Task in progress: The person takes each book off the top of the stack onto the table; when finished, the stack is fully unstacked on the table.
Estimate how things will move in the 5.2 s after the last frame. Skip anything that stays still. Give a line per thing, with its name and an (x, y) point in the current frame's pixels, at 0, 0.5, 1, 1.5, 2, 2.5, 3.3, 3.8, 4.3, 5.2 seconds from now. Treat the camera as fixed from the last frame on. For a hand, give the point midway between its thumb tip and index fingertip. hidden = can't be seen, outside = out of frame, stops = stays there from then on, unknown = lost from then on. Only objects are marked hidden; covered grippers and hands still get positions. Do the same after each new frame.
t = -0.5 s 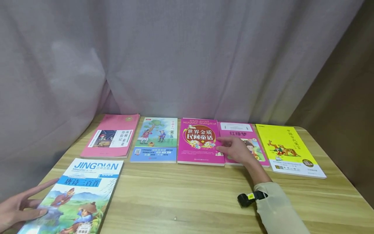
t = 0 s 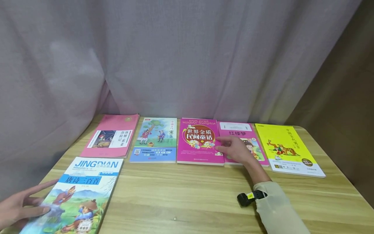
blue and white JINGDIAN poetry book: (79, 194) (86, 187) stops
magenta folk fairy tale book: (200, 140) (200, 140) (200, 140) (200, 140) (200, 140) (200, 140) (200, 140) (200, 141) (200, 142) (188, 144)
left hand: (62, 194) (66, 185) (121, 156) (159, 149) (181, 140) (189, 136) (191, 137) (190, 138) (192, 138) (180, 138)

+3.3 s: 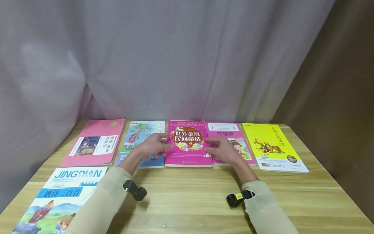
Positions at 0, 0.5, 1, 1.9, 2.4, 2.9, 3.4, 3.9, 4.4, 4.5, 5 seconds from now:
magenta folk fairy tale book: (189, 142) (188, 143) (189, 143) (177, 146) (174, 148) (172, 145) (167, 144) (153, 163) (139, 190) (138, 193) (131, 207)
left hand: (179, 140) (178, 140) (180, 140) (168, 141) (163, 142) (164, 136) (157, 134) (141, 154) (125, 182) (123, 186) (114, 204)

